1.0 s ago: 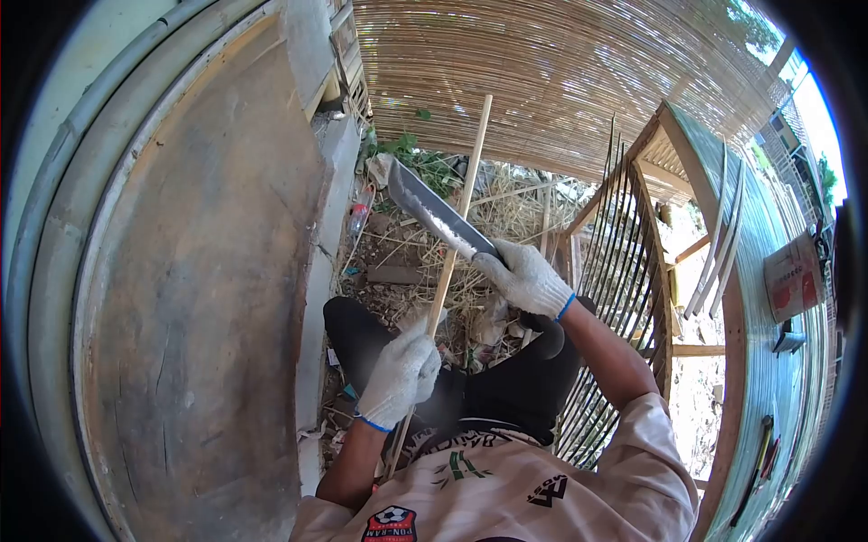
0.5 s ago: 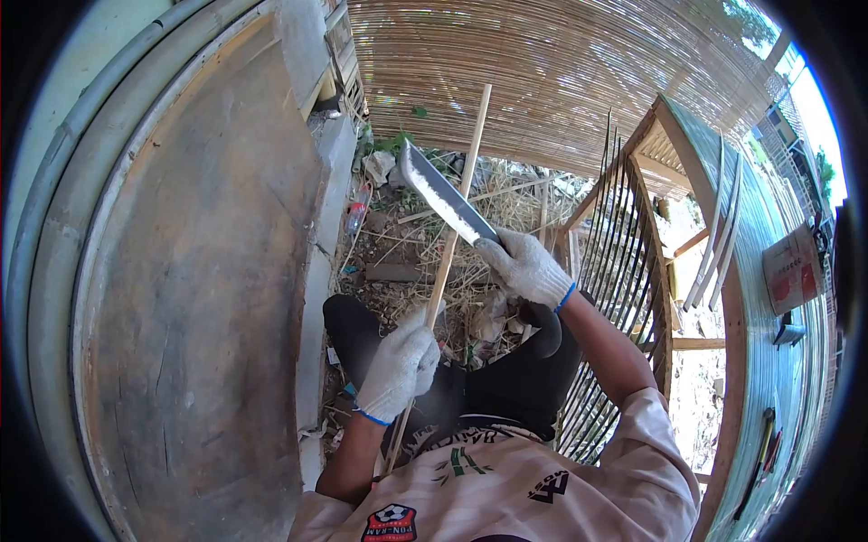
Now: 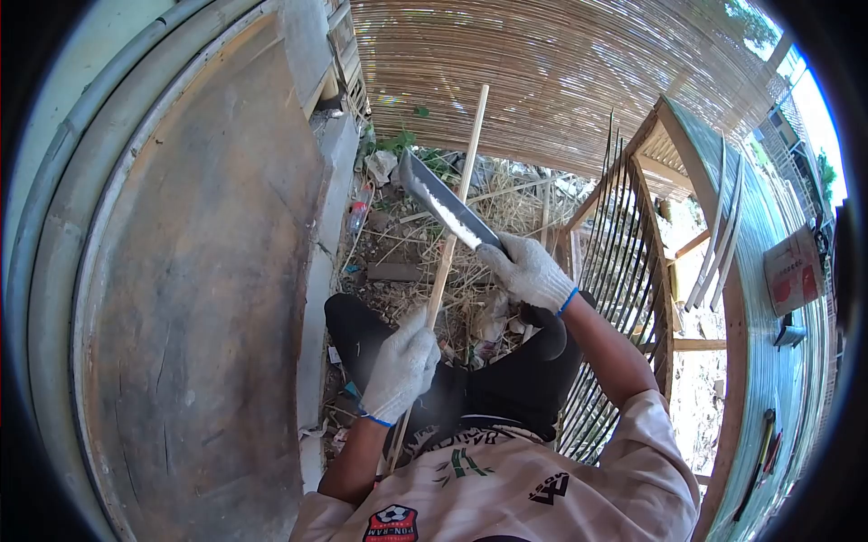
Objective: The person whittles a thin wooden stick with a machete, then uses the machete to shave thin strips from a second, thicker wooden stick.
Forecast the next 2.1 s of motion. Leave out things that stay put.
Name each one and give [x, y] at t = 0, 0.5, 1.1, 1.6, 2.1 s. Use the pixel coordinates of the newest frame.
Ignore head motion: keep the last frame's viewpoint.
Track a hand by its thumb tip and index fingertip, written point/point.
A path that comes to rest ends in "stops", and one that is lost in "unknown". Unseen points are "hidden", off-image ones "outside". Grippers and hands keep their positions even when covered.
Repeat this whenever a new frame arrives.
machete: [467, 225] [450, 232] [451, 236] [464, 230] [490, 181]
long thin wooden stick: [442, 271] [434, 275] [448, 288] [455, 289] [457, 304]
left hand: [434, 334]/[438, 306] [430, 324]/[434, 300] [445, 322]/[453, 303] [450, 329]/[458, 305] [440, 364]/[450, 338]
right hand: [481, 252]/[490, 259] [488, 275]/[473, 230] [500, 264]/[474, 224] [509, 250]/[480, 208] [527, 205]/[511, 173]

